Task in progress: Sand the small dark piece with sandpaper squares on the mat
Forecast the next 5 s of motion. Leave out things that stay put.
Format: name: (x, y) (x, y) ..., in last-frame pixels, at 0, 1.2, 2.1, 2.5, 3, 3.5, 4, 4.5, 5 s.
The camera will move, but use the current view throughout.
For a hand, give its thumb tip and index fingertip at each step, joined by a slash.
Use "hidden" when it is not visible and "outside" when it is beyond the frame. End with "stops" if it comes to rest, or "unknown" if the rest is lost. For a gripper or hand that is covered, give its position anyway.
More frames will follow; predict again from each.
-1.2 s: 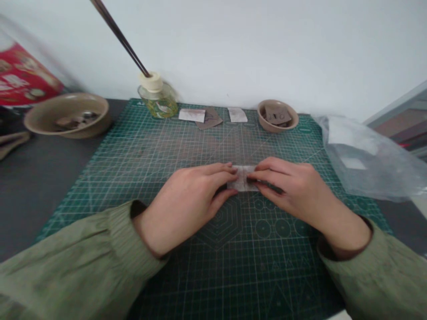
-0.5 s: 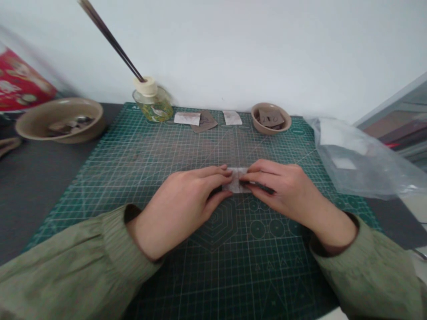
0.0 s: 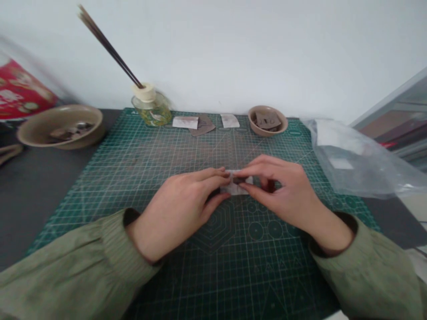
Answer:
small dark brown piece: (239, 180) (246, 191) (243, 180) (244, 184) (241, 184) (241, 184) (242, 184) (240, 178) (243, 183)
left hand: (228, 194)/(233, 181) (240, 203)/(239, 189) (225, 194)/(233, 184) (225, 194)/(233, 188) (225, 192)/(234, 187) (224, 194)/(234, 188) (224, 194)/(233, 188) (226, 194)/(234, 185) (238, 192)/(242, 179)
right hand: (241, 185)/(234, 176) (241, 207)/(245, 184) (248, 184)/(241, 180) (249, 185)/(241, 182) (246, 185)/(239, 183) (245, 187)/(238, 184) (245, 187)/(238, 184) (240, 185)/(234, 174) (240, 198)/(243, 179)

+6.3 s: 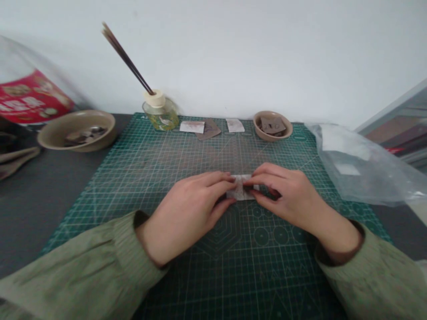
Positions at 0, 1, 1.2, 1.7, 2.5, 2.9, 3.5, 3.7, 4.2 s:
small dark brown piece: (248, 188) (246, 190) (245, 190) (249, 185) (255, 195) (254, 194) (246, 189) stops
left hand: (231, 200)/(238, 187) (232, 197)/(238, 187) (231, 198)/(239, 188) (243, 197)/(248, 178) (251, 207)/(253, 193) (251, 205)/(251, 193) (230, 199)/(236, 188) stops
right hand: (254, 189)/(245, 185) (252, 192)/(241, 189) (252, 192)/(240, 189) (246, 198)/(248, 182) (250, 205)/(253, 187) (249, 208)/(251, 188) (252, 191)/(247, 188) stops

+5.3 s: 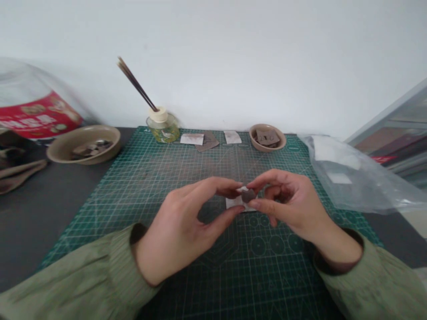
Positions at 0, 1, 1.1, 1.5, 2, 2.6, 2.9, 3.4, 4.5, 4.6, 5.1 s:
small dark brown piece: (248, 196) (251, 206) (252, 206) (251, 208) (250, 209) (246, 199) (247, 199) (248, 199) (243, 199) (247, 200) (242, 196)
left hand: (241, 208)/(241, 190) (244, 216)/(244, 204) (245, 213)/(244, 205) (242, 218)/(242, 205) (244, 218)/(242, 207) (230, 213)/(236, 200) (230, 212)/(236, 199) (229, 211)/(236, 198) (230, 211)/(236, 205) (230, 211)/(236, 204) (232, 210)/(238, 195)
right hand: (245, 211)/(247, 192) (247, 221)/(250, 201) (247, 223)/(249, 201) (246, 225)/(249, 203) (246, 223)/(247, 203) (253, 201)/(244, 198) (253, 200)/(245, 198) (253, 201)/(245, 198) (252, 202)/(244, 201) (251, 201)/(243, 200) (243, 203)/(240, 192)

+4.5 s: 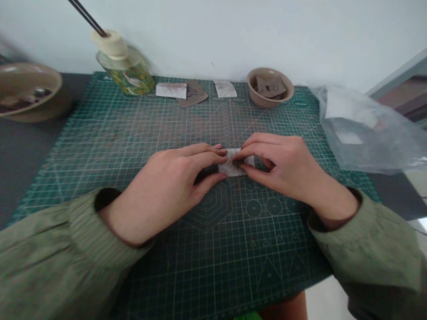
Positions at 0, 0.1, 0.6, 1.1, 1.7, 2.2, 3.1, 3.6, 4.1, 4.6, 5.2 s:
small dark brown piece: (238, 163) (242, 164) (237, 158) (243, 162) (246, 167) (245, 147) (239, 152) (237, 151) (237, 150) (237, 153) (242, 153)
left hand: (223, 176)/(230, 170) (223, 176)/(230, 169) (225, 174)/(232, 159) (242, 178)/(238, 157) (240, 179)/(242, 163) (227, 176)/(237, 166) (227, 163)/(229, 154) stops
right hand: (248, 166)/(238, 164) (248, 165)/(238, 163) (238, 166)/(234, 154) (240, 181)/(242, 158) (241, 183)/(241, 161) (250, 154)/(245, 148) (244, 155)/(238, 153) (243, 154)/(233, 152) (242, 153)/(234, 149) (245, 157)/(235, 156) (245, 155)/(236, 156)

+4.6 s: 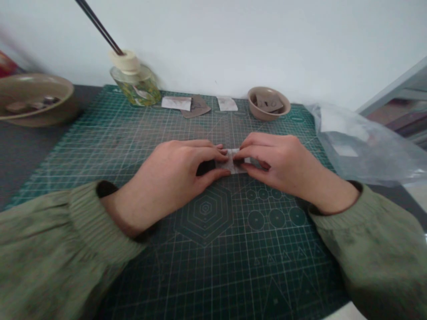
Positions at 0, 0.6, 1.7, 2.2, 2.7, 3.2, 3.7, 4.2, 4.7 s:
small dark brown piece: (238, 161) (243, 162) (245, 150) (245, 161) (245, 163) (246, 163) (242, 159) (244, 162) (244, 163)
left hand: (228, 171)/(232, 160) (229, 171)/(233, 162) (238, 173)/(236, 145) (236, 181)/(239, 161) (236, 179)/(244, 157) (237, 178)/(242, 157) (225, 174)/(232, 162) stops
right hand: (246, 165)/(236, 164) (246, 164)/(237, 165) (243, 160)/(242, 144) (245, 184)/(247, 154) (245, 182)/(246, 156) (245, 179)/(243, 156) (248, 163)/(237, 160) (248, 164)/(237, 162) (248, 163)/(239, 165)

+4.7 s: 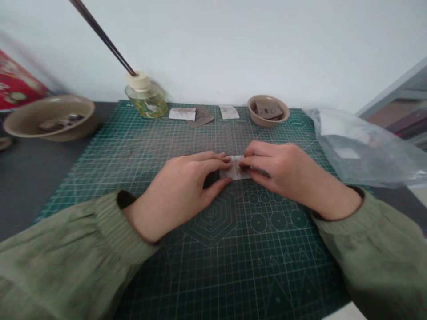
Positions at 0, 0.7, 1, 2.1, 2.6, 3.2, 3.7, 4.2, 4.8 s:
small dark brown piece: (244, 167) (240, 156) (240, 159) (241, 162) (240, 168) stops
left hand: (225, 178)/(231, 168) (236, 178)/(233, 149) (234, 168)/(234, 155) (226, 177)/(232, 165) stops
right hand: (247, 167)/(239, 169) (238, 167)/(238, 152) (241, 174)/(238, 155) (244, 167)/(236, 163) (247, 169)/(239, 168) stops

